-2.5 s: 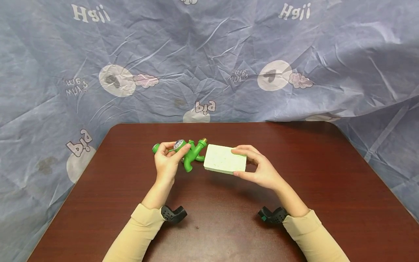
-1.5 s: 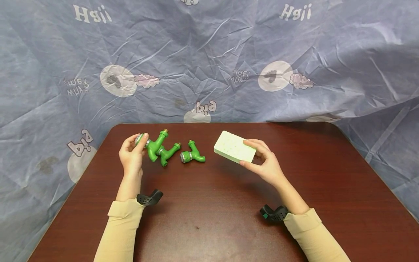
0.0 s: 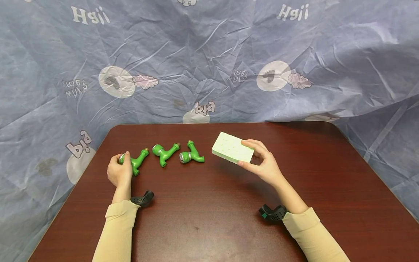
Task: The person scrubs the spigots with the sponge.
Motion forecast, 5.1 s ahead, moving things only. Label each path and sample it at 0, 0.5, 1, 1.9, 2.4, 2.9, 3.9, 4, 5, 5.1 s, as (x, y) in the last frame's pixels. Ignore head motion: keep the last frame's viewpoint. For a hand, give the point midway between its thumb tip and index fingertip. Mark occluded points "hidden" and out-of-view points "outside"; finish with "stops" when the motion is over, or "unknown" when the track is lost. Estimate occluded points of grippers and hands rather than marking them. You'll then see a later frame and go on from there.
green spigot: (165, 154) (165, 154) (165, 154) (165, 154) (166, 154) (183, 148) (199, 157) (199, 157) (203, 167) (203, 167)
pale green sponge: (232, 148) (232, 148) (232, 149) (231, 151) (231, 151) (231, 150) (225, 151) (223, 152) stops
left hand: (128, 154) (128, 153) (144, 144) (166, 153) (168, 152) (182, 147) (205, 156) (206, 156) (212, 162) (212, 162)
right hand: (246, 153) (246, 154) (245, 154) (244, 154) (244, 155) (245, 154) (239, 157) stops

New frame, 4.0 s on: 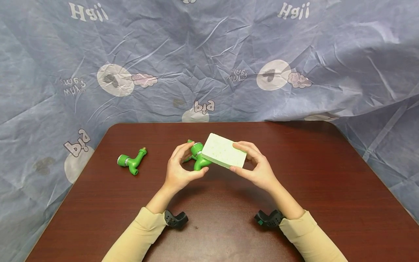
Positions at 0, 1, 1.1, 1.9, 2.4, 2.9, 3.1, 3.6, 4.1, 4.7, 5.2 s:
green spigot: (200, 159) (206, 167) (206, 167) (198, 155) (196, 153) (198, 153) (198, 154) (200, 154) (200, 159) stops
pale green sponge: (223, 151) (223, 154) (222, 153) (228, 151) (243, 140) (233, 150) (231, 152) (232, 154) (230, 155) (231, 154) (233, 150)
left hand: (206, 156) (212, 161) (212, 161) (201, 153) (197, 150) (198, 150) (199, 150) (199, 150) (197, 147) (199, 151) (196, 149)
right hand: (238, 158) (236, 159) (236, 158) (244, 155) (255, 144) (244, 153) (243, 154) (243, 154) (240, 155) (241, 154) (244, 152)

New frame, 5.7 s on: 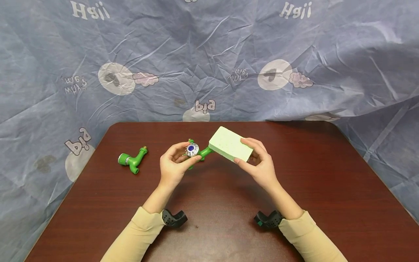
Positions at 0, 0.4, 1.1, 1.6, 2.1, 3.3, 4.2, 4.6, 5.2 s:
pale green sponge: (230, 145) (224, 151) (223, 151) (232, 144) (230, 148) (226, 150) (225, 159) (221, 165) (224, 162)
left hand: (199, 151) (201, 153) (206, 159) (203, 154) (198, 153) (206, 155) (198, 158) (200, 158) (194, 154)
right hand: (243, 151) (236, 157) (234, 158) (244, 151) (243, 153) (238, 156) (238, 163) (234, 168) (237, 166)

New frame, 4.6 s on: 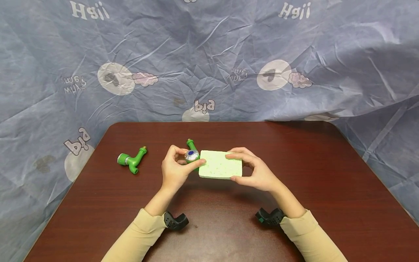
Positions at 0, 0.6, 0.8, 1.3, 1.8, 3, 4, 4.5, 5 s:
green spigot: (194, 159) (192, 160) (192, 160) (194, 157) (193, 158) (200, 160) (205, 162) stops
pale green sponge: (221, 164) (223, 162) (224, 162) (223, 163) (224, 162) (231, 158) (232, 150) (231, 146) (231, 146)
left hand: (200, 158) (194, 154) (193, 153) (200, 155) (198, 153) (204, 155) (211, 160) stops
right hand: (234, 168) (236, 165) (237, 164) (236, 165) (236, 166) (244, 161) (245, 155) stops

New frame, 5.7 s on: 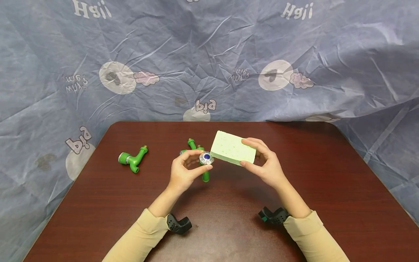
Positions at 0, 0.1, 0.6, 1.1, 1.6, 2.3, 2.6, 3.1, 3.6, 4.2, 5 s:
green spigot: (206, 162) (205, 162) (204, 160) (207, 159) (211, 163) (206, 162) (209, 161) (208, 157) (206, 159) (204, 155) (215, 157)
pale green sponge: (233, 148) (234, 149) (232, 151) (234, 148) (232, 149) (231, 154) (236, 150) (233, 156) (230, 157) (229, 154) (231, 146)

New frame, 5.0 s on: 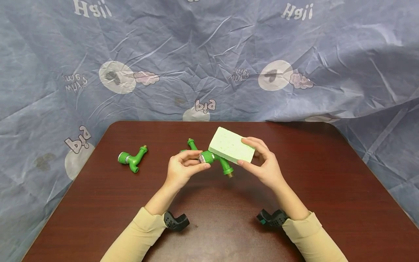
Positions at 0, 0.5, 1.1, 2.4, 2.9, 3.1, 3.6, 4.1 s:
green spigot: (215, 156) (212, 148) (212, 148) (212, 147) (203, 141) (204, 141) (201, 140) (208, 149)
pale green sponge: (231, 146) (237, 144) (241, 142) (242, 140) (239, 143) (241, 143) (245, 144) (235, 146)
left hand: (210, 160) (206, 156) (204, 154) (205, 154) (198, 149) (198, 149) (197, 149) (205, 158)
right hand: (244, 153) (251, 151) (253, 147) (256, 147) (254, 151) (256, 150) (260, 147) (250, 149)

